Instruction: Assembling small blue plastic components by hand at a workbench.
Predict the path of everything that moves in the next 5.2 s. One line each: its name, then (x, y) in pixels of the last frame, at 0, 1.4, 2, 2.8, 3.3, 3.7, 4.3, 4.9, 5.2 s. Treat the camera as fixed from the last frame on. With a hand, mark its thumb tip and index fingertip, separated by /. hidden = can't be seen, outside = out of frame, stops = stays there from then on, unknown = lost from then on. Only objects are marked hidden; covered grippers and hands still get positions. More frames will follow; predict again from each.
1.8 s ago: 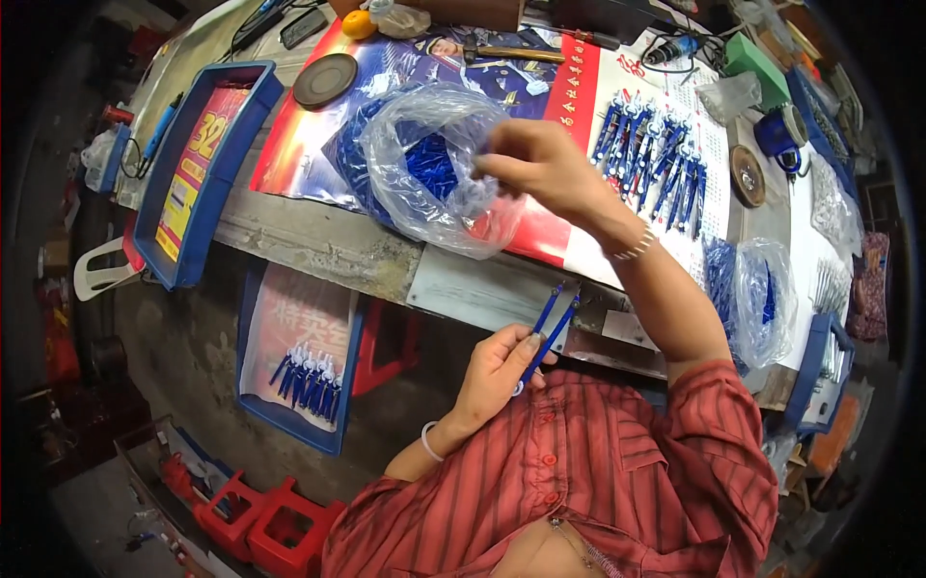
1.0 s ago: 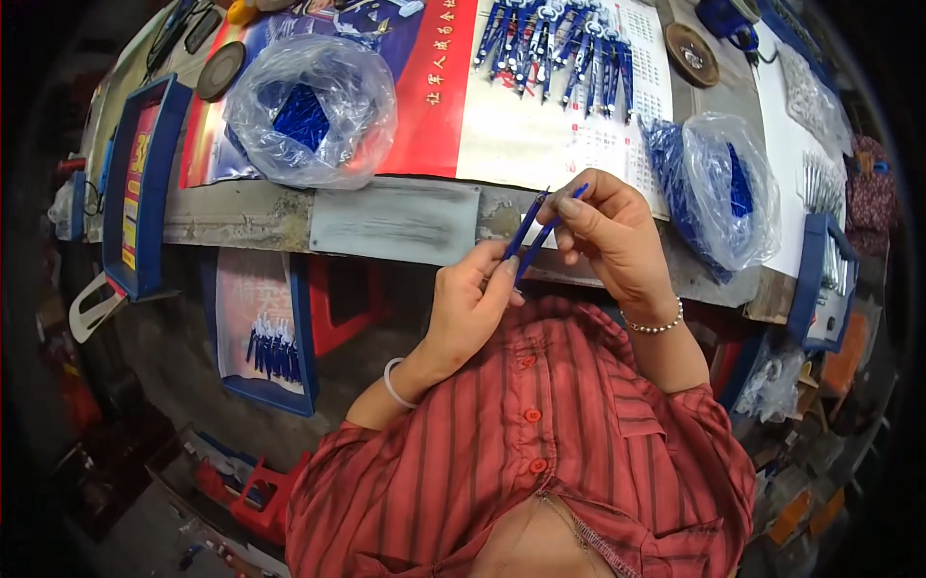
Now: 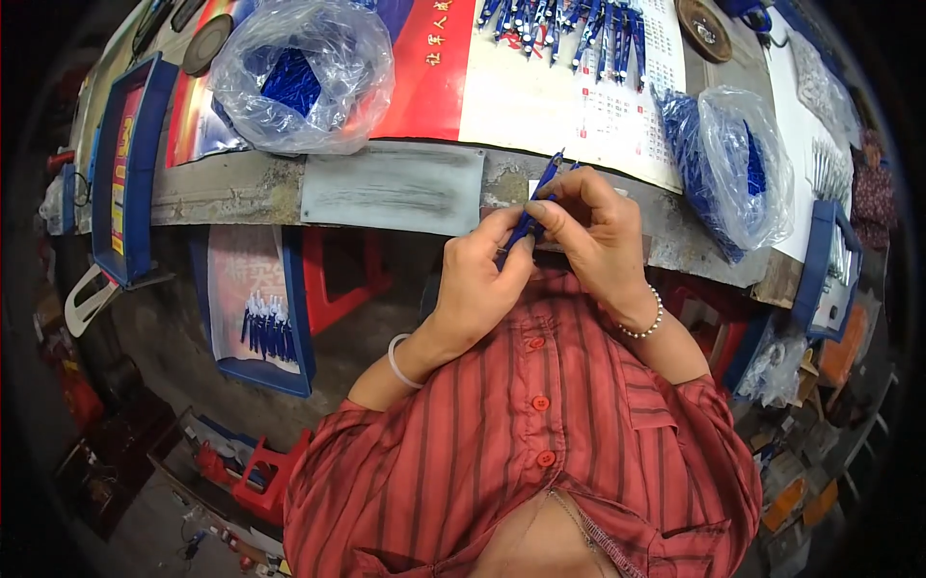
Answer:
blue drawing compass with white top: (527, 217) (567, 235) (544, 230) (539, 247) (541, 228) (569, 204) (603, 140) (597, 144) (587, 140)
left hand: (524, 239)/(529, 216) (549, 245)/(551, 261) (528, 233)/(535, 253) (522, 237)/(531, 230) (546, 239)/(549, 202) (550, 230)/(565, 190) (539, 141)/(524, 75) (581, 195)/(573, 196) (568, 189)/(562, 181)
right hand: (539, 204)/(549, 199) (558, 210)/(556, 228) (548, 243)/(548, 239) (566, 203)/(561, 202) (568, 205)/(583, 213) (575, 197)/(581, 208) (647, 191)/(648, 172) (597, 131)/(601, 149) (582, 123)/(579, 123)

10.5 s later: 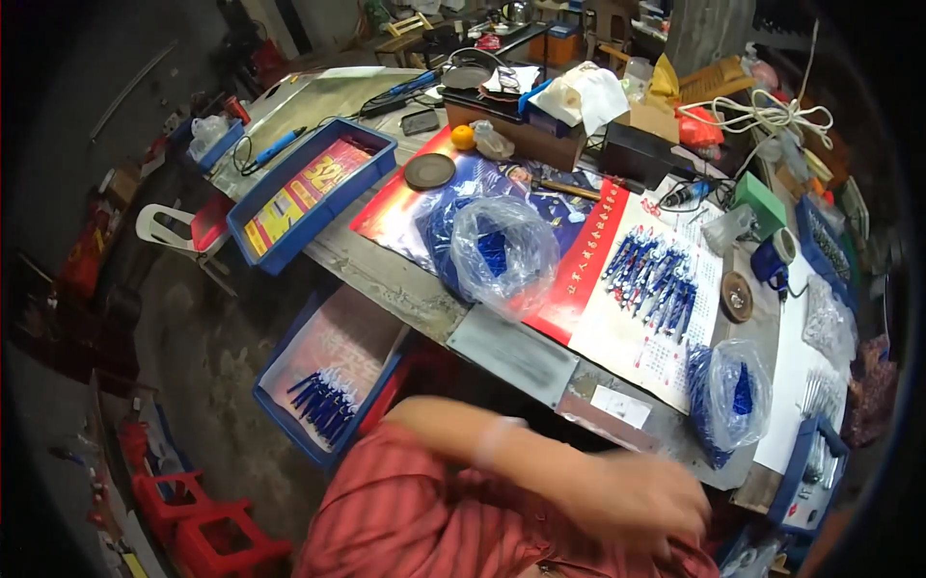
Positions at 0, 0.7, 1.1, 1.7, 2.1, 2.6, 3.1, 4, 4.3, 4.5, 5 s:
blue drawing compass with white top: hidden hidden hidden hidden hidden (632, 251) (655, 276) (632, 414) (628, 405) (613, 406) (608, 399)

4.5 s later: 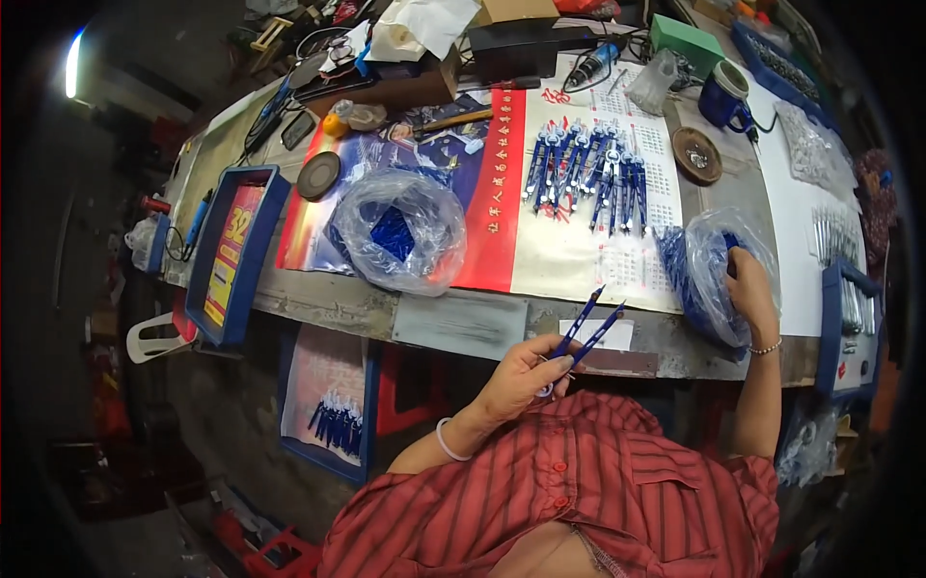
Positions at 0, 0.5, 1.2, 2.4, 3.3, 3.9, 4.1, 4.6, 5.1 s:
blue drawing compass with white top: (576, 344) (568, 338) (576, 328) (565, 345) (478, 364) (493, 367) (488, 356) (538, 341) (539, 340)
small blue plastic strip: hidden (747, 259) (624, 322) (583, 323) hidden hidden hidden hidden hidden
small blue plastic strip: hidden hidden hidden hidden hidden (403, 212) (450, 240) (549, 323) (542, 331)
left hand: (567, 363)/(580, 348) (563, 353)/(573, 336) (574, 339)/(585, 328) (555, 347)/(572, 348) (472, 360)/(483, 370) (484, 360)/(494, 367) (480, 356)/(490, 363) (528, 350)/(537, 345) (538, 352)/(544, 341)
right hand: (731, 274)/(734, 268) (747, 260)/(750, 262) (629, 311)/(621, 306) (581, 323)/(578, 319) (407, 237)/(407, 234) (401, 226)/(398, 198) (444, 238)/(442, 224) (554, 307)/(552, 300) (549, 322)/(550, 316)

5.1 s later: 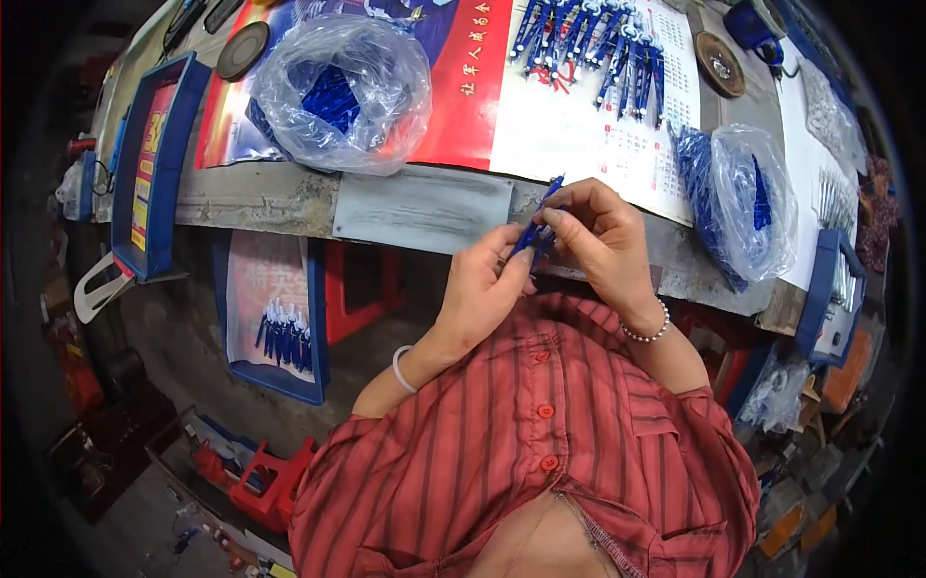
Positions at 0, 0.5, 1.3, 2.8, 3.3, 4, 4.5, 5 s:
blue drawing compass with white top: (531, 237) (530, 238) (566, 262) (547, 241) (535, 246) (572, 249) (560, 251) (590, 233)
small blue plastic strip: hidden hidden hidden hidden hidden hidden (781, 199) (617, 250)
left hand: (526, 252)/(532, 237) (523, 247)/(530, 242) (551, 268)/(554, 279) (536, 246)/(536, 264) (537, 257)/(540, 243) (577, 271)/(579, 257) (561, 263)/(564, 250) (590, 237)/(597, 226)
right hand: (550, 216)/(549, 208) (537, 231)/(550, 193) (564, 221)/(565, 239) (591, 175)/(568, 184) (752, 187)/(754, 179) (766, 202)/(765, 200) (789, 210)/(786, 207) (639, 256)/(642, 245)

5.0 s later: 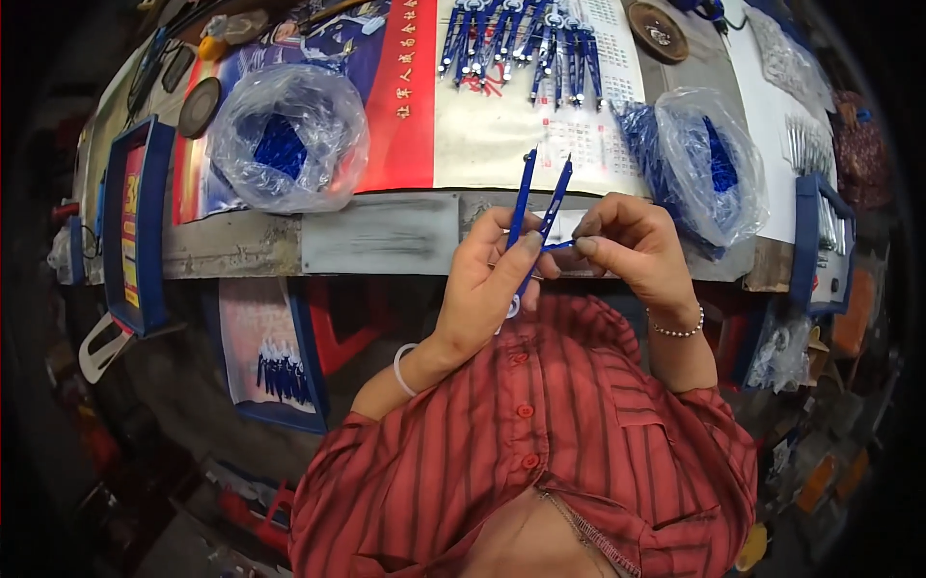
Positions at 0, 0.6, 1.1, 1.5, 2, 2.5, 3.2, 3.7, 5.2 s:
blue drawing compass with white top: (530, 234) (520, 248) (524, 253) (520, 248) (523, 261) (463, 263) (429, 274) (443, 288) (495, 263)
small blue plastic strip: (561, 246) (554, 247) (545, 231) hidden hidden hidden hidden hidden hidden
small blue plastic strip: hidden hidden hidden hidden hidden hidden hidden (296, 128) (500, 252)
left hand: (529, 238)/(537, 226) (504, 237)/(529, 237) (507, 238)/(534, 239) (533, 263)/(530, 243) (504, 241)/(535, 246) (443, 248)/(467, 267) (420, 265)/(435, 276) (436, 278)/(453, 284) (498, 282)/(498, 256)
right hand: (584, 248)/(587, 235) (564, 222)/(562, 225) (548, 226)/(553, 225) (533, 232)/(548, 196) (551, 216)/(543, 225) (429, 141)/(423, 135) (303, 144)/(297, 141) (298, 136)/(297, 123) (506, 247)/(508, 240)

